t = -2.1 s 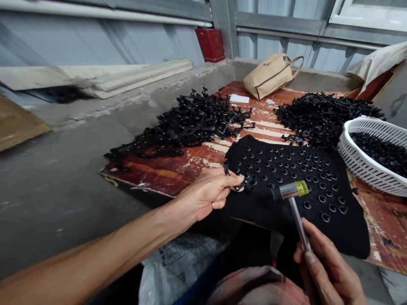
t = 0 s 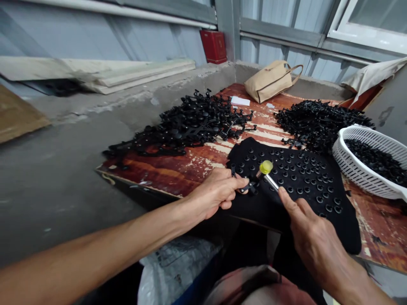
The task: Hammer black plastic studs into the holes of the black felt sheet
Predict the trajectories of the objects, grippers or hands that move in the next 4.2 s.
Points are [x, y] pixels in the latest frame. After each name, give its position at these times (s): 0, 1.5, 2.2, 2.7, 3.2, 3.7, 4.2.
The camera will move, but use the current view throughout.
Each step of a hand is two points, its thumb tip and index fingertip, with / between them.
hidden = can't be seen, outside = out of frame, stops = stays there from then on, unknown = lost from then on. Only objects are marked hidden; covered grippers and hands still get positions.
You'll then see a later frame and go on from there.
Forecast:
small metal mallet with yellow and black tips: [272, 182] [316, 202] [311, 207] [312, 192] [292, 189] [289, 193] [313, 200]
curved black plastic strip with studs: [244, 183] [271, 201] [271, 199] [268, 197] [269, 201] [270, 201] [269, 206]
left hand: [250, 182]/[241, 184] [270, 186]/[259, 199] [271, 184]/[259, 200] [268, 184]/[255, 198] [269, 186]/[256, 199] [268, 188]/[257, 202] [257, 207]/[275, 193]
right hand: [303, 224]/[281, 191] [313, 231]/[304, 228] [309, 235]/[300, 233] [326, 240]/[326, 202] [322, 239]/[307, 200] [318, 239]/[306, 200] [319, 242]/[322, 212]

